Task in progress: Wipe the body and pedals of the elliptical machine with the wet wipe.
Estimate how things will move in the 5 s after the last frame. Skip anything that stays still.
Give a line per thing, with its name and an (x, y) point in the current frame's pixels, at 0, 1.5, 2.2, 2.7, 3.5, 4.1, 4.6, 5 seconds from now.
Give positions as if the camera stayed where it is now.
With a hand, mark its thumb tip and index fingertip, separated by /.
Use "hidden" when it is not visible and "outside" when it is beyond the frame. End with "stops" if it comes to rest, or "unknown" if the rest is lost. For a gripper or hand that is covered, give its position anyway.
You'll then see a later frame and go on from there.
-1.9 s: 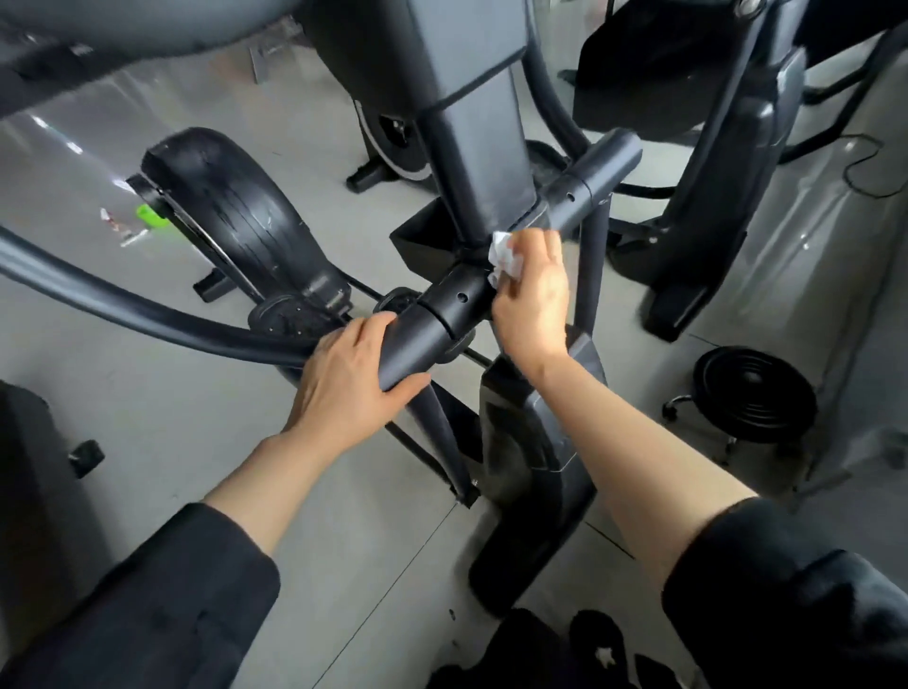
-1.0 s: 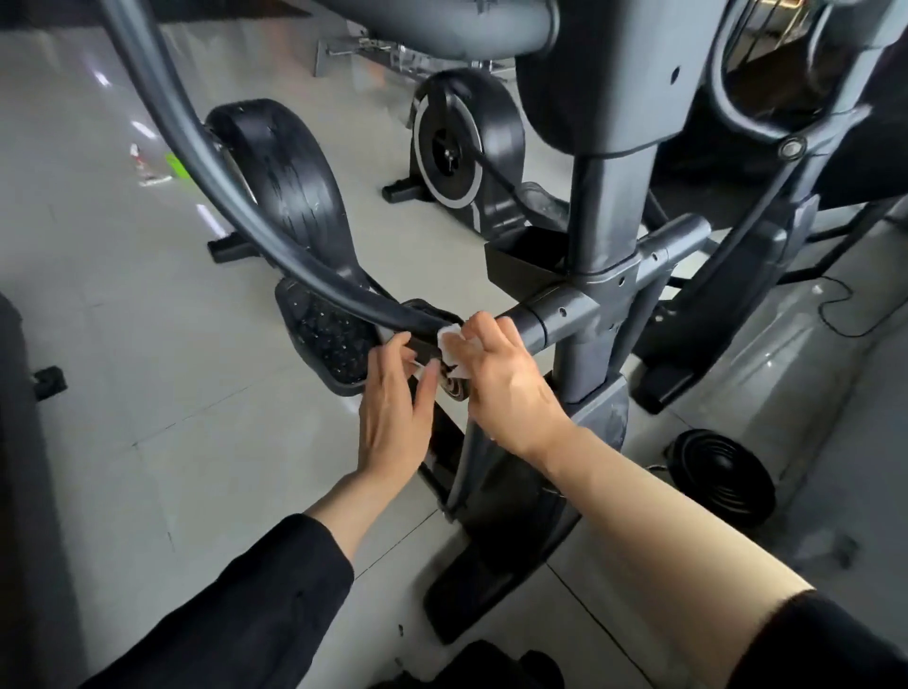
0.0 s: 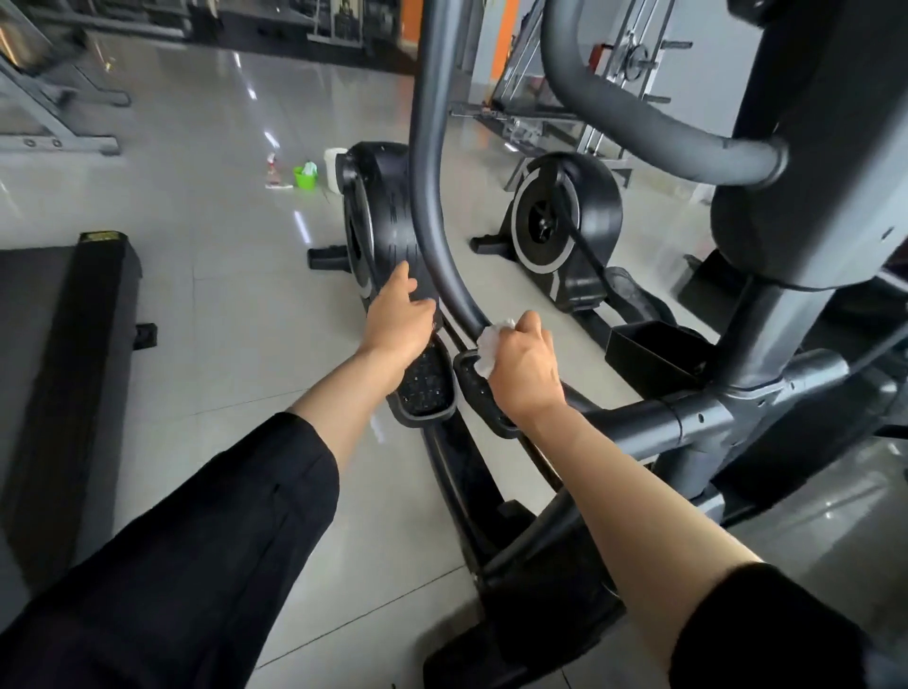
white wet wipe: (490, 347) (419, 88) (746, 150) (796, 83) (853, 11) (745, 252) (724, 254) (738, 296)
left hand: (423, 300)/(401, 259) (401, 115)/(418, 137) (708, 119)/(719, 101) (725, 96)/(681, 118) (721, 92)/(685, 120) (703, 178)/(713, 124) (725, 312)/(722, 282) (671, 364)/(688, 353)
right hand: (514, 362)/(494, 347) (456, 127)/(470, 8) (783, 168)/(777, 143) (842, 69)/(828, 44) outside (797, 257)/(764, 216) (758, 262)/(734, 231) (779, 309)/(742, 279)

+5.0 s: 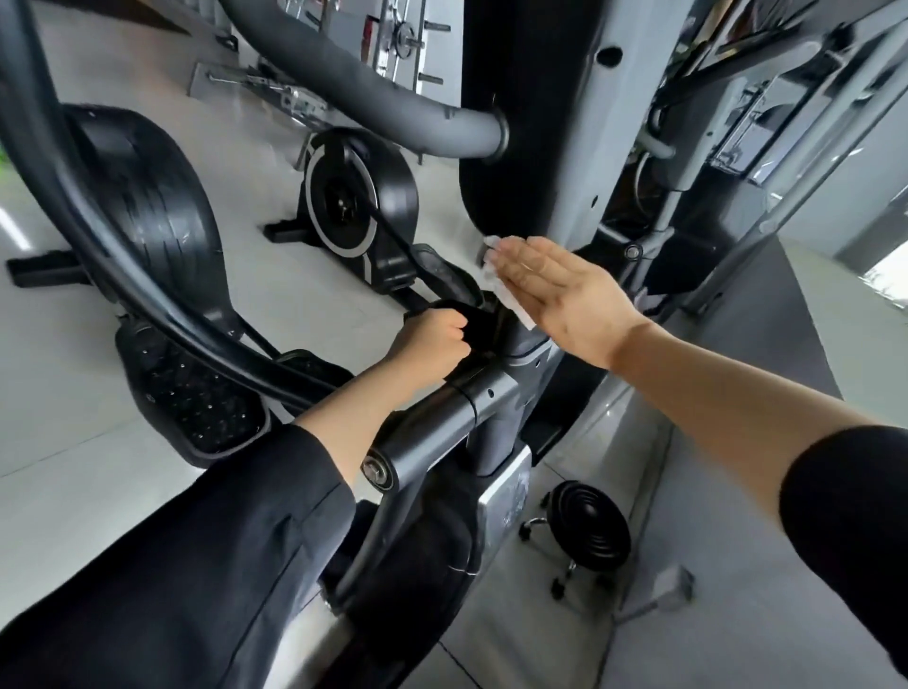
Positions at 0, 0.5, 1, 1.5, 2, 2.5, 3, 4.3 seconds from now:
white wet wipe: (499, 273) (469, 373) (454, 410) (521, 410) (511, 460) (517, 487) (518, 483) (413, 526)
left hand: (457, 349)/(470, 335) (430, 383)/(440, 384) (423, 379)/(438, 381) (490, 418)/(521, 382) (508, 481)/(535, 452) (464, 507)/(504, 473) (462, 510)/(506, 472) (374, 491)/(380, 491)
right hand: (534, 281)/(500, 256) (509, 408)/(466, 376) (442, 488)/(458, 414) (485, 469)/(528, 414) (488, 496)/(495, 464) (504, 541)/(511, 488) (504, 517)/(509, 482) (408, 552)/(412, 554)

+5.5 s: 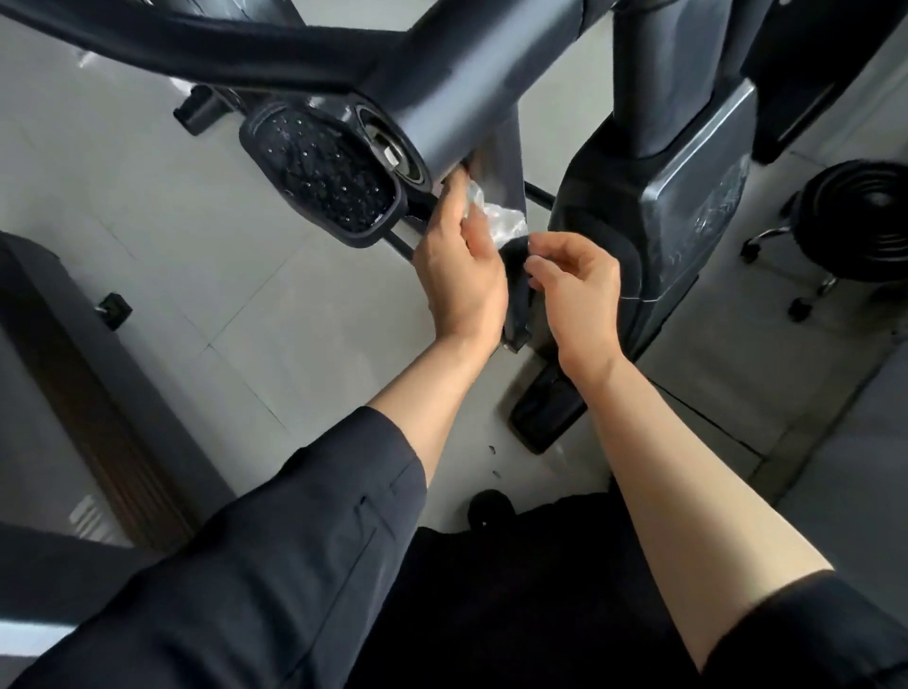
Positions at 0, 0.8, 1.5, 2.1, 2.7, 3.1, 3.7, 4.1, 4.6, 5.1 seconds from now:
white wet wipe: (495, 219) (553, 208) (539, 265) outside outside outside outside outside outside outside
left hand: (463, 218)/(454, 163) (486, 269)/(457, 216) (513, 199)/(474, 186) (547, 1)/outside outside outside outside outside outside outside
right hand: (534, 266)/(525, 242) (574, 218)/(565, 174) (535, 282)/(525, 296) (652, 21)/(654, 7) (637, 33)/(640, 21) outside outside outside outside outside

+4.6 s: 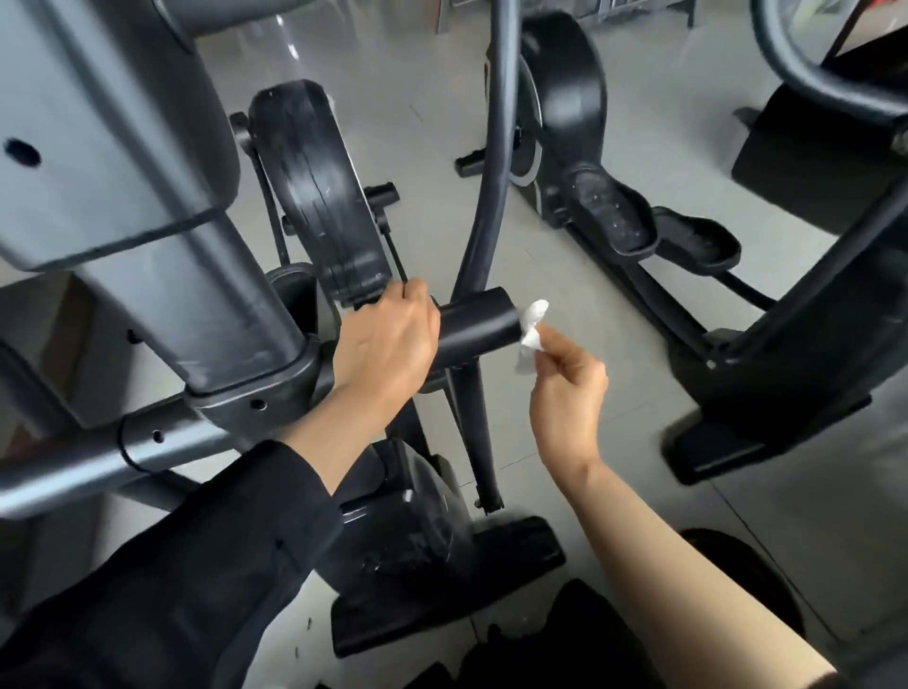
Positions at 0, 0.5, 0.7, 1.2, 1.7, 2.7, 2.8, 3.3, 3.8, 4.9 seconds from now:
white wet wipe: (532, 330) (421, 314) (433, 378) (456, 367) (487, 391) (482, 391) (481, 392) (472, 405) (474, 406) (468, 342)
left hand: (414, 297)/(407, 311) (390, 347)/(390, 329) (416, 421)/(425, 398) (453, 379)/(452, 375) (484, 421)/(461, 396) (486, 401)/(469, 361) (495, 399)/(469, 362) (466, 406)/(486, 388) (484, 398)/(514, 398) (463, 380)/(452, 337)
right hand: (543, 352)/(516, 344) (458, 308)/(430, 270) (464, 322)/(442, 305) (475, 315)/(452, 297) (499, 394)/(489, 387) (488, 395)/(462, 388) (481, 388)/(456, 384) (473, 400)/(453, 399) (477, 394)/(463, 388) (472, 340)/(475, 342)

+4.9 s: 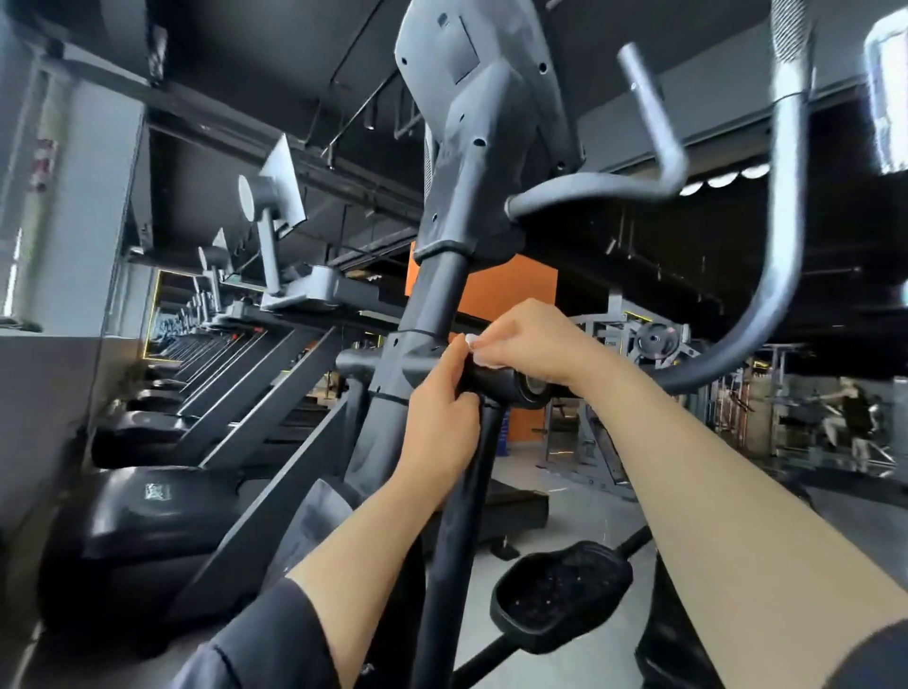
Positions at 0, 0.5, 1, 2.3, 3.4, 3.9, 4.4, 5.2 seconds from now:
white wet wipe: (472, 341) (471, 431) (477, 471) (446, 684) outside outside (424, 644) (440, 518)
left hand: (459, 401)/(468, 332) (447, 512)/(454, 452) (436, 558)/(440, 496) outside/(418, 655) outside outside (425, 662)/(444, 675) (442, 529)/(447, 573)
right hand: (483, 356)/(489, 371) (476, 456)/(471, 416) (487, 486)/(507, 429) outside/(462, 641) outside outside (456, 675)/(461, 619) (470, 560)/(486, 511)

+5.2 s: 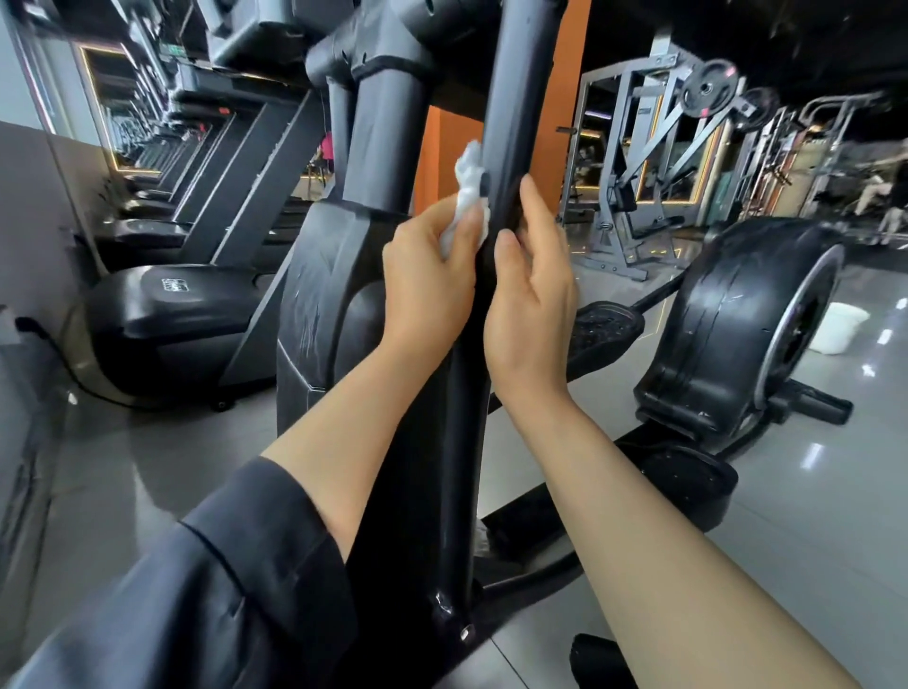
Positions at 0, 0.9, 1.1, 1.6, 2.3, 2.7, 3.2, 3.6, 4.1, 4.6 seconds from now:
white wet wipe: (470, 192) (476, 111) (485, 55) (497, 93) (476, 192) (482, 202) (470, 326) (460, 392) (450, 500) (452, 611)
left hand: (473, 208)/(482, 256) (487, 115)/(486, 175) (499, 69)/(510, 118) (498, 109)/(501, 81) (485, 209)/(484, 217) (487, 222)/(468, 178) (489, 323)/(478, 338) (480, 387)/(473, 390) (466, 496)/(463, 492) (472, 626)/(462, 619)
right hand: (511, 238)/(529, 184) (539, 152)/(542, 111) (537, 150)/(541, 109) (540, 148)/(541, 112) (533, 194)/(530, 156) (534, 219)/(527, 181) (507, 340)/(512, 301) (502, 419)/(483, 394) (490, 482)/(468, 468) (448, 612)/(452, 609)

